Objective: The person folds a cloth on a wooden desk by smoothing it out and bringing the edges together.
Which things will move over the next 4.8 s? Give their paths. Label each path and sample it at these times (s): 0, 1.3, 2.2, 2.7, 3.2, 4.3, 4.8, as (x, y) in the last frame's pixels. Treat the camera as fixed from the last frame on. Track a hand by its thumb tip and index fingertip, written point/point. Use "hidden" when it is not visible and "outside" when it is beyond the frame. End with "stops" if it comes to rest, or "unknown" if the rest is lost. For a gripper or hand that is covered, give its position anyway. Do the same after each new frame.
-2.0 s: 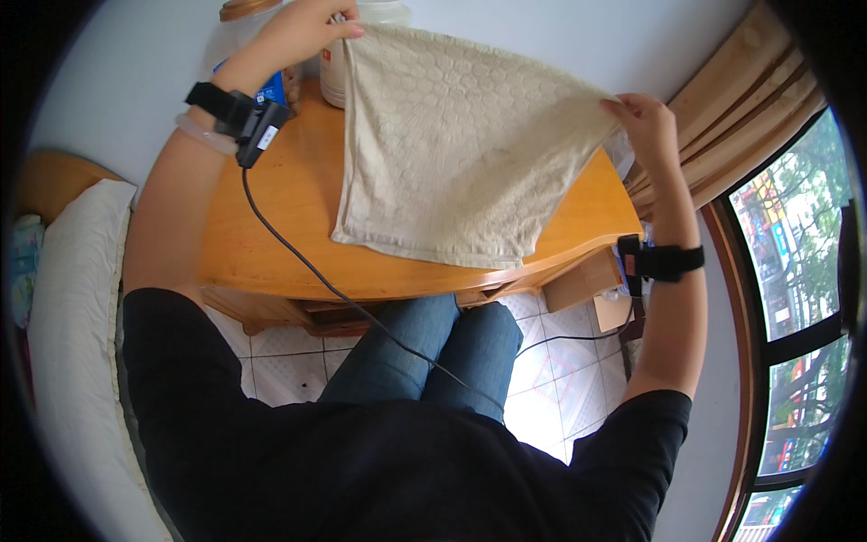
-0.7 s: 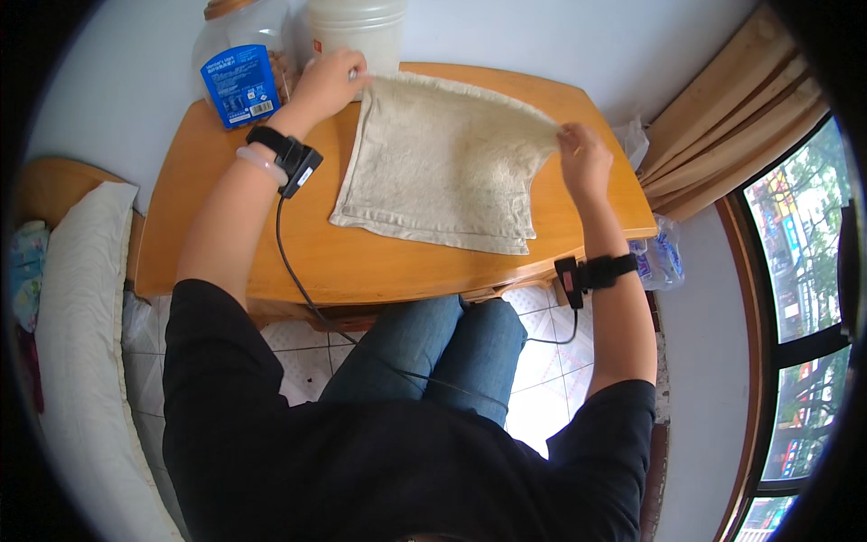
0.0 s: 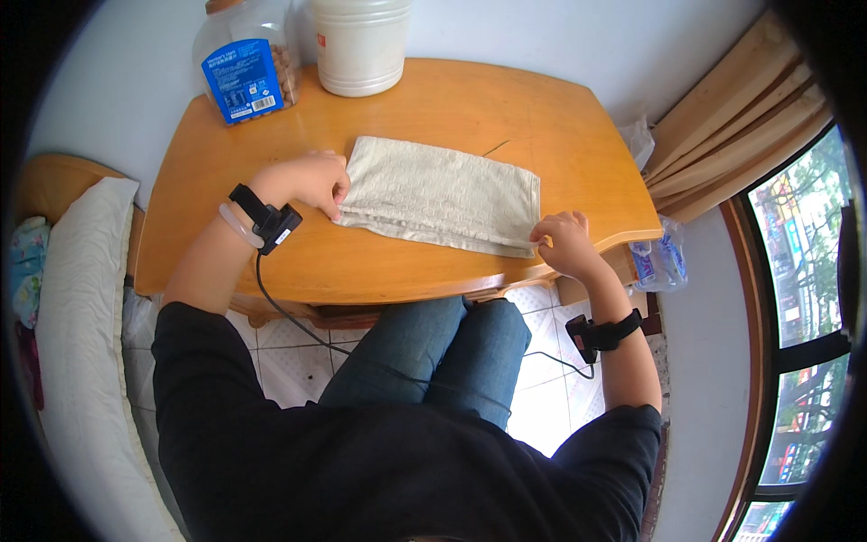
beige cloth towel: (440, 194) (474, 131) (469, 165) (478, 160) (489, 128) (485, 157) (483, 159)
left hand: (335, 220)/(330, 202) (468, 123)/(469, 105) (459, 164)/(456, 140) (468, 156)/(464, 133) (481, 121)/(477, 103) unknown
right hand: (545, 240)/(536, 238) (487, 132)/(483, 117) unknown

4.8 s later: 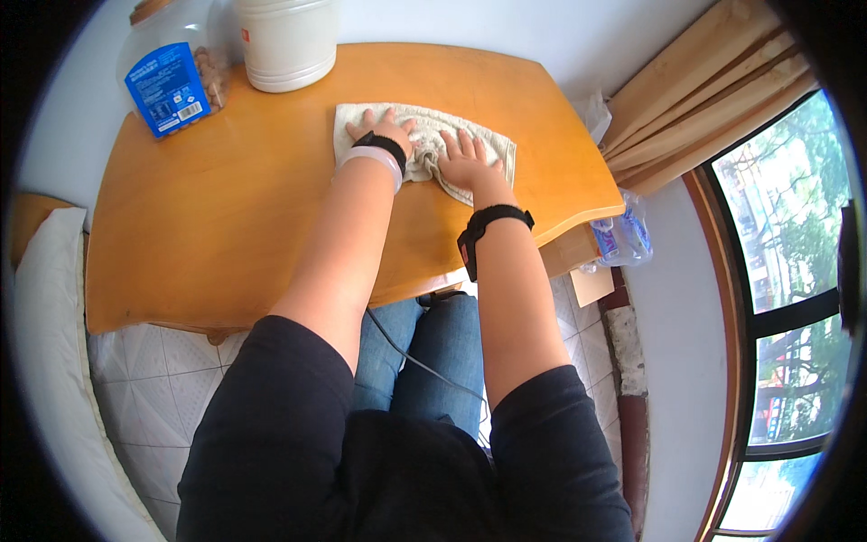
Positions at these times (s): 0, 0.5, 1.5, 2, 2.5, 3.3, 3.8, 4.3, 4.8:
beige cloth towel: (427, 144) (431, 115) (435, 135) (430, 162) (425, 209) (422, 212) (423, 213) (425, 213) hidden
left hand: (419, 138)/(411, 116) (416, 106)/(417, 87) (420, 138)/(415, 117) (413, 165)/(411, 136) (396, 231)/(397, 189) stops

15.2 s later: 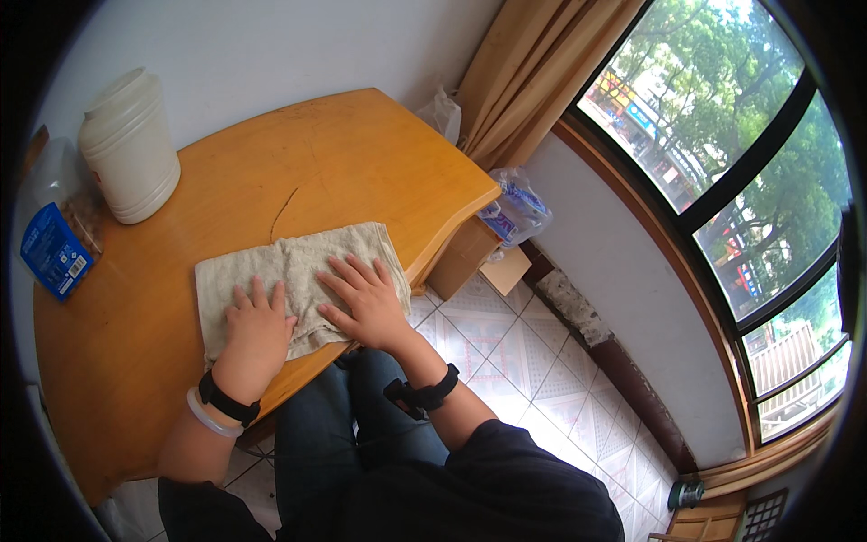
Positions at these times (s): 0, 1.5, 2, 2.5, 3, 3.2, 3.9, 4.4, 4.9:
beige cloth towel: (301, 289) (304, 270) (261, 269) (264, 257) (309, 245) (336, 252) (292, 284) (294, 291) (294, 291)
left hand: (289, 317)/(275, 281) (312, 294)/(291, 280) (314, 296)/(295, 287) (318, 290)/(292, 275) (325, 273)/(303, 257) (294, 315)/(266, 287) (267, 341)/(238, 310) (256, 330)/(224, 299) (250, 330)/(216, 301)
right hand: (324, 304)/(323, 269) (346, 295)/(343, 260) (360, 290)/(356, 274) (377, 291)/(373, 278) (364, 277)/(361, 258) (373, 270)/(365, 250) (361, 291)/(350, 274) outside unknown

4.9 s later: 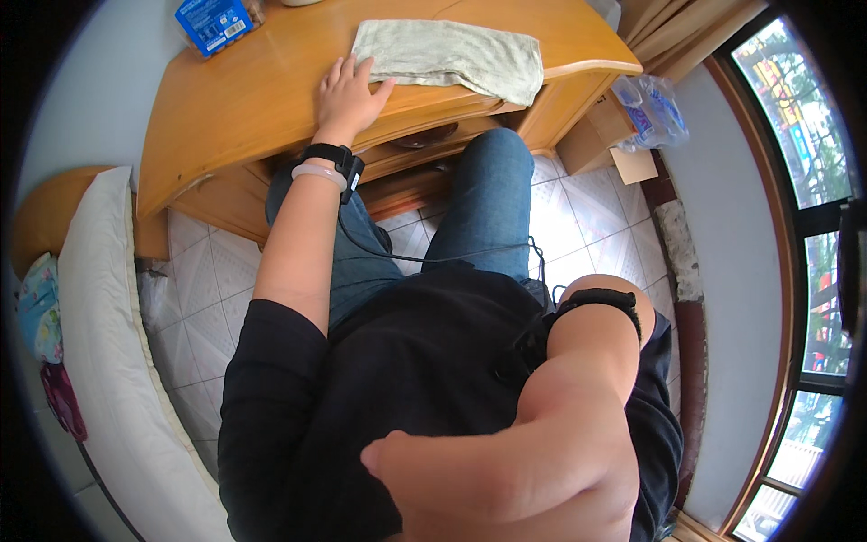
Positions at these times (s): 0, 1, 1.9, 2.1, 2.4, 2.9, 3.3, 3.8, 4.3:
wooden sliding keyboard tray: (413, 123) (413, 123) (413, 123) (402, 115) (399, 129) (406, 154) (409, 165) (414, 180) (401, 171)
left hand: (390, 77)/(367, 54) (373, 69)/(352, 55) (363, 141)/(365, 112) (361, 141)/(335, 119) (367, 150)/(343, 128) (391, 200)/(374, 177) (390, 221)/(388, 213) (405, 253)/(404, 246) (347, 213)/(337, 203)
right hand: (402, 514)/(427, 500) (484, 416)/(495, 422) (647, 381)/(628, 383) (618, 358)/(607, 351) (558, 301)/(555, 299) (511, 249)/(496, 243) (501, 238)/(480, 231) (507, 200)/(481, 200) (449, 66)/(458, 39)

